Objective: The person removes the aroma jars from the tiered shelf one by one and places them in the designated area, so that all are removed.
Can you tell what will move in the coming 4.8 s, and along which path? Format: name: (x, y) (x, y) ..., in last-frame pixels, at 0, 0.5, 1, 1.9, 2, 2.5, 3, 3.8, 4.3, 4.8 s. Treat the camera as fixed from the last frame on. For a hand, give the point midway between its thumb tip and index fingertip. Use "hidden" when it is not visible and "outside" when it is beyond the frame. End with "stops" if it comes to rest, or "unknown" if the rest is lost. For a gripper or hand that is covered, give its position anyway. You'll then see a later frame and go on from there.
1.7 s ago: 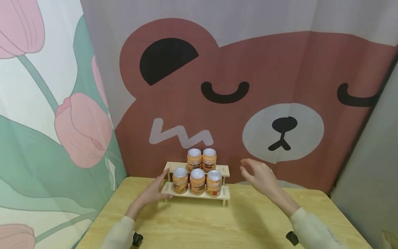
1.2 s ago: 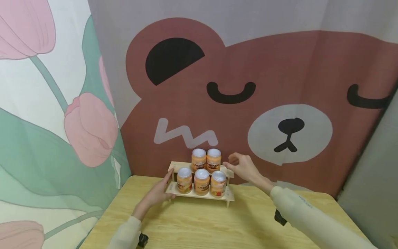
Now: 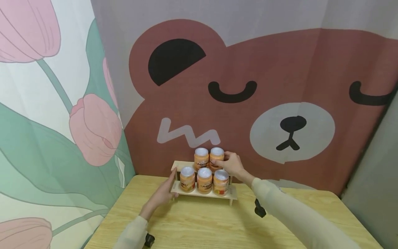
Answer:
orange aroma jar: (217, 158) (225, 157) (238, 160) (264, 171) (267, 173) (284, 180) (302, 185) (309, 189) stops
right hand: (217, 159) (225, 158) (238, 161) (266, 172) (269, 174) (286, 179) (303, 185) (313, 187) stops

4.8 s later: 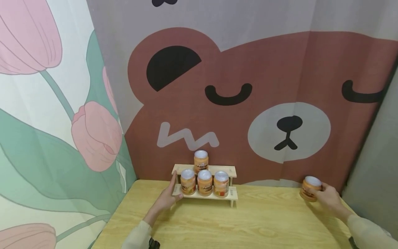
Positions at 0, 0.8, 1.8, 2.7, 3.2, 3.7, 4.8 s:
orange aroma jar: (201, 161) (201, 161) (201, 161) (201, 160) (201, 159) (207, 157) (250, 160)
right hand: (315, 185) (296, 163) (235, 157) (203, 160) (203, 159) (208, 156) (254, 158)

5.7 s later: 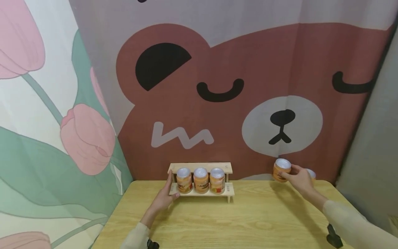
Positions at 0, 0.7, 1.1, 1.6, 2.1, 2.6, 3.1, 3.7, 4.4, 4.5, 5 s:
orange aroma jar: (282, 170) (286, 177) stops
orange aroma jar: (217, 181) (217, 181) (217, 181) (217, 181) (217, 181) (217, 181) (217, 181) (217, 179) (229, 175) (231, 174) (243, 169)
right hand: (286, 169) (292, 176) (291, 177) (291, 179) (291, 169) (255, 166) (225, 171) (220, 175) (234, 169) (235, 168) (248, 165)

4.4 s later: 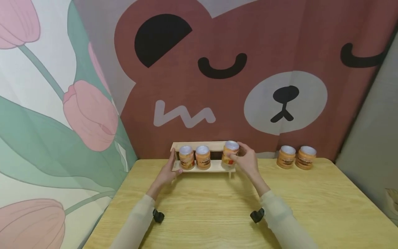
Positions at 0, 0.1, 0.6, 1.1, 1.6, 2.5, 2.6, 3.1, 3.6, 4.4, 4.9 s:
orange aroma jar: (230, 154) (232, 152) (244, 148) (258, 149) (265, 153) (265, 157) stops
right hand: (235, 149) (236, 147) (249, 144) (263, 147) (270, 151) (267, 140) (265, 138) (231, 146) (208, 156) (204, 158) (209, 160)

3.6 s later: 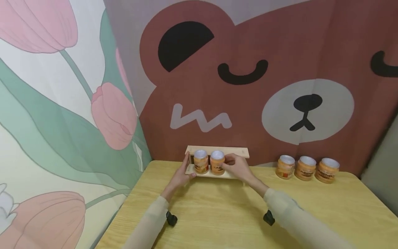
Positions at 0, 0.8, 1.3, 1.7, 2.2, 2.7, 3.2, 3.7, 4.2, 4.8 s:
orange aroma jar: (217, 163) (217, 163) (223, 165) (235, 165) (252, 165) (267, 166) stops
right hand: (223, 161) (219, 163) (224, 165) (237, 165) (255, 164) (270, 167) (271, 171) (268, 171) (269, 170) (269, 154)

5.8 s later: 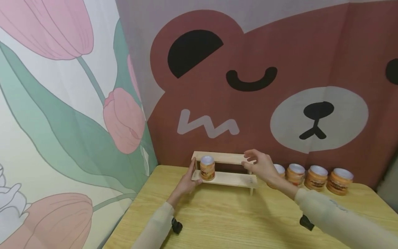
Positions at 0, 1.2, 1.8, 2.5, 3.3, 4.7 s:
orange aroma jar: (207, 168) (207, 168) (207, 168) (211, 165) (227, 167) (284, 180)
right hand: (245, 159) (211, 169) (209, 167) (213, 166) (231, 168) (290, 180)

